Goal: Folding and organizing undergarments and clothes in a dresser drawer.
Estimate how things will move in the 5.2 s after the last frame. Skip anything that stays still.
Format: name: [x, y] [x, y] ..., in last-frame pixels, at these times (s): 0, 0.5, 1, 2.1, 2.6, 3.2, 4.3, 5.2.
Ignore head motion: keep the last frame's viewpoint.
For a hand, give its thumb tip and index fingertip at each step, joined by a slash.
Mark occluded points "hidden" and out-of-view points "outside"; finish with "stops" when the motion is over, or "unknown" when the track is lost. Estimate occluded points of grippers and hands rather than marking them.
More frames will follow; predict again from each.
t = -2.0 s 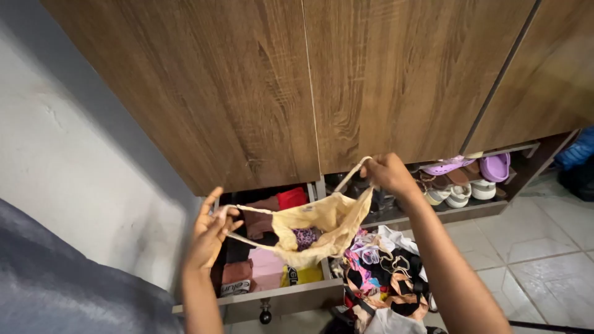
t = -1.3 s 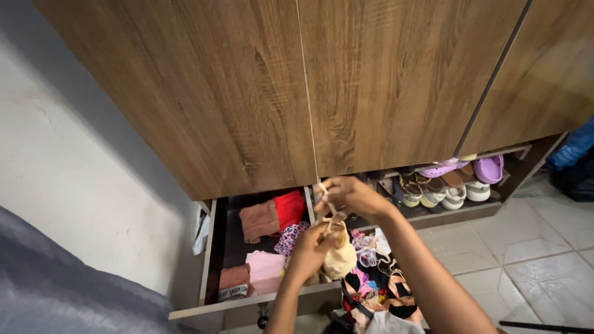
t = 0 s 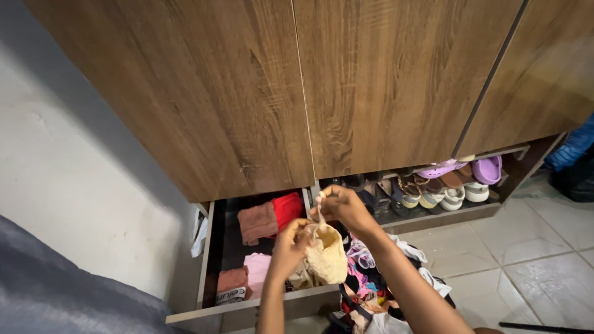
cream strappy bralette: [325, 256] [310, 244] [310, 248] [319, 251] [313, 252] [292, 221] [313, 239] [285, 231]
left hand: [311, 230]/[313, 227] [221, 232]/[209, 200] [220, 215]/[212, 217] [303, 184]/[291, 172] [296, 248]/[298, 217] [276, 197]/[273, 186] [302, 211]/[296, 209] [216, 210]/[211, 207]
right hand: [322, 199]/[320, 200] [349, 186]/[349, 174] [369, 170]/[369, 151] [300, 205]/[298, 199] [309, 189]/[308, 190] [309, 214]/[306, 190] [312, 206]/[317, 200] [362, 202]/[354, 204]

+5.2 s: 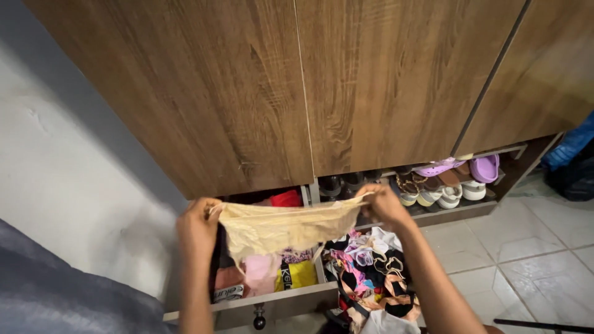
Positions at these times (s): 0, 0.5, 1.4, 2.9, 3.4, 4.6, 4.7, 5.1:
cream strappy bralette: [288, 228] [291, 223] [313, 222] [327, 251] [341, 236] [321, 230] [321, 228] [310, 224]
left hand: [220, 206]/[214, 203] [216, 213]/[226, 212] [239, 237]/[235, 236] [303, 226]/[319, 217] [329, 232]/[319, 215] [292, 230]/[283, 224] [290, 223]/[283, 212] [280, 205]/[276, 186]
right hand: [365, 200]/[358, 202] [366, 199]/[361, 186] [393, 171]/[386, 170] [327, 224]/[323, 210] [339, 205]/[331, 191] [346, 198]/[343, 187] [344, 194]/[341, 183] [329, 210]/[319, 175]

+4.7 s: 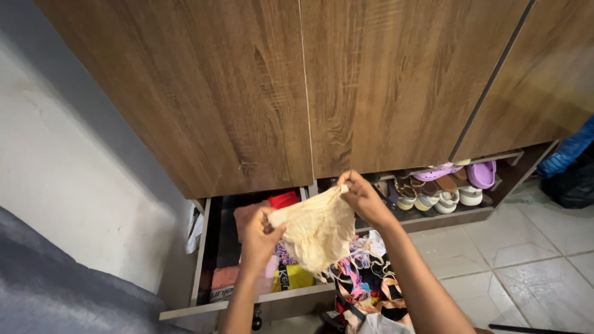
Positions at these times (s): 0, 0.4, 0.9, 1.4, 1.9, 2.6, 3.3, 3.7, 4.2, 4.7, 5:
cream strappy bralette: [317, 230] [307, 226] [326, 220] [304, 227] [325, 239] [325, 210] [334, 210] [332, 230] [337, 242] [335, 242] [328, 242]
left hand: [287, 224]/[281, 214] [277, 206]/[274, 188] [297, 223]/[274, 209] [279, 245]/[299, 231] [307, 233]/[306, 223] [313, 204]/[312, 194] [312, 204]/[317, 196] [309, 229]/[308, 219] [317, 234]/[319, 227] [318, 246]/[318, 238] [310, 238]/[311, 235]
right hand: [340, 196]/[338, 186] [326, 211]/[317, 177] [318, 197]/[321, 195] [309, 197]/[303, 198] [348, 222]/[338, 227] [353, 234]/[328, 235] [347, 224]/[327, 213] [362, 222]/[337, 210] [362, 235]/[338, 224] [371, 218]/[330, 222] [370, 219]/[342, 224]

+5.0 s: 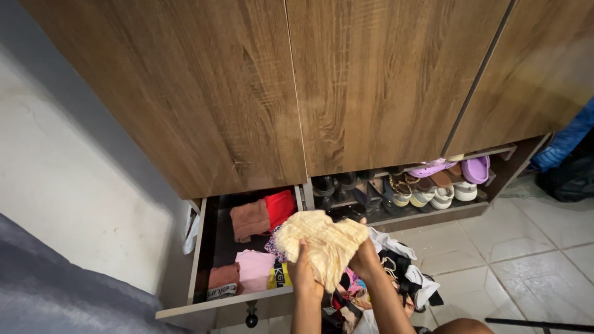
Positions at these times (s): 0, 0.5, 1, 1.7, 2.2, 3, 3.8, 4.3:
cream strappy bralette: [323, 243] [314, 237] [324, 238] [292, 240] [230, 232] [231, 243] stops
left hand: [304, 240]/[306, 236] [318, 232]/[315, 223] [323, 224]/[309, 228] [286, 228]/[291, 225] [231, 223]/[227, 218] [227, 244]/[212, 238] [239, 262]/[234, 240] [243, 255]/[234, 232]
right hand: [365, 219]/[337, 225] [318, 233]/[316, 222] [336, 230]/[319, 228] [306, 224]/[301, 219] [273, 258]/[285, 235] [278, 261]/[288, 239] [276, 270]/[284, 245] [278, 272]/[284, 246]

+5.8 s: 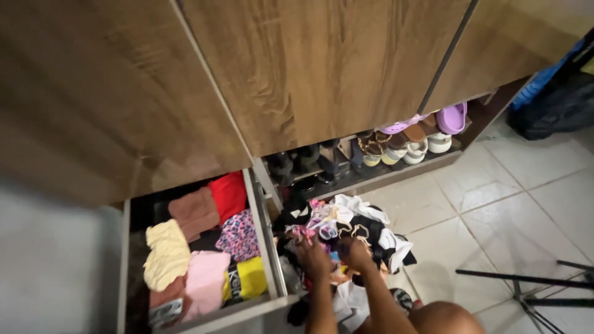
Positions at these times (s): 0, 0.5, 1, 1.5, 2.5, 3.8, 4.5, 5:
pink patterned garment with white lining: [317, 228] [320, 220] [322, 218] [334, 221] [324, 256] [259, 237] [242, 248] [255, 255]
left hand: [318, 246]/[314, 231] [332, 236]/[331, 233] [323, 219]/[324, 211] [331, 210]/[336, 203] [326, 251]/[293, 193] [220, 233]/[232, 205] [193, 240]/[194, 236] [232, 273]/[231, 257]
right hand: [340, 256]/[340, 247] [332, 255]/[329, 241] [322, 238]/[335, 209] [328, 230]/[338, 210] [336, 216]/[324, 210] [259, 152]/[247, 145] [259, 188]/[248, 184] [249, 277]/[232, 273]

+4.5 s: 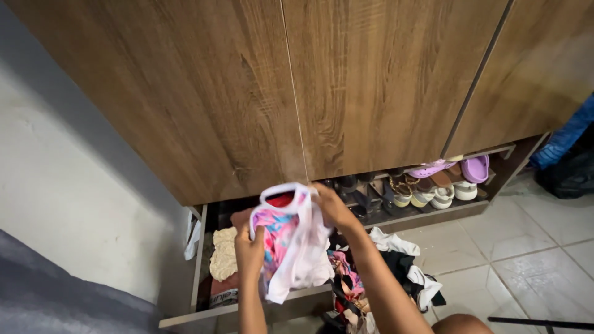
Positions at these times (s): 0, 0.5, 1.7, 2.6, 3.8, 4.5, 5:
pink patterned garment with white lining: [291, 241] [301, 246] [345, 237] [302, 236] [304, 216] [290, 238] [298, 228]
left hand: [262, 225]/[262, 223] [288, 251]/[287, 240] [363, 299]/[366, 292] [254, 235]/[254, 229] [288, 229]/[266, 201] [274, 212]/[275, 215] [267, 220]/[271, 213]
right hand: [312, 192]/[303, 190] [299, 258]/[287, 253] [324, 223]/[316, 219] [316, 192]/[302, 183] [307, 192]/[325, 171] [297, 218]/[300, 196] [310, 215]/[323, 177]

